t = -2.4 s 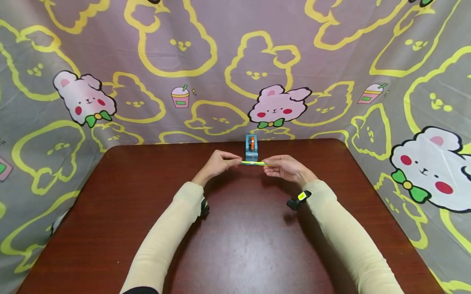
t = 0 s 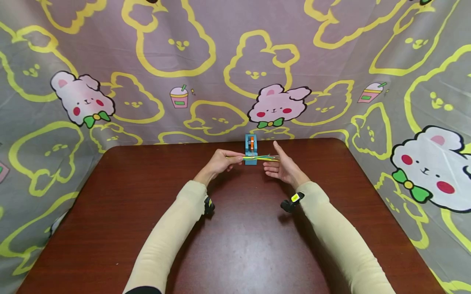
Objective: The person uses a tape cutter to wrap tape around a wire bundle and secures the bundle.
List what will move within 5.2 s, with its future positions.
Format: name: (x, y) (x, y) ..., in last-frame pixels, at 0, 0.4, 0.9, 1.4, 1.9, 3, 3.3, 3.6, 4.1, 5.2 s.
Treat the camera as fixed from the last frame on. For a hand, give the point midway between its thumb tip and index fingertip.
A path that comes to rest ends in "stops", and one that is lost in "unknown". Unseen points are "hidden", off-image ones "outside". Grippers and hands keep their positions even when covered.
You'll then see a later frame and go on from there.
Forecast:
right hand: (271, 149) (265, 154) (264, 155) (264, 155) (265, 156) (266, 153) (263, 156) (258, 158) (253, 159) (250, 162)

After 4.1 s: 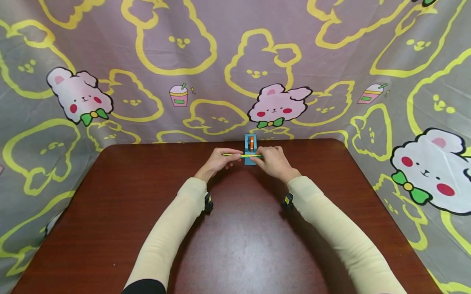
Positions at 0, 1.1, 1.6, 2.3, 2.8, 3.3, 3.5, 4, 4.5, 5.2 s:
yellow, green and blue wire bundle: (248, 155) (245, 160) (246, 162) (246, 163) (247, 163) (246, 166) stops
left hand: (241, 154) (238, 152) (244, 154) (248, 154) (249, 154) (248, 155) (248, 154) (242, 166) stops
right hand: (253, 159) (250, 162) (249, 163) (249, 165) (250, 165) (249, 168) (251, 168) stops

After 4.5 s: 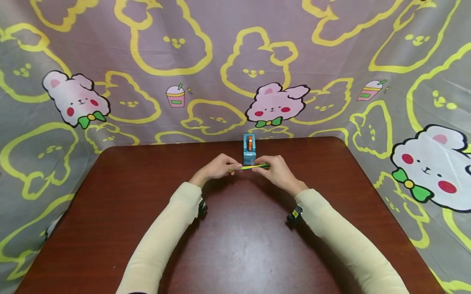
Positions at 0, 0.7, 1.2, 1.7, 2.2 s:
right hand: (253, 167) (251, 169) (251, 174) (256, 187) (263, 173)

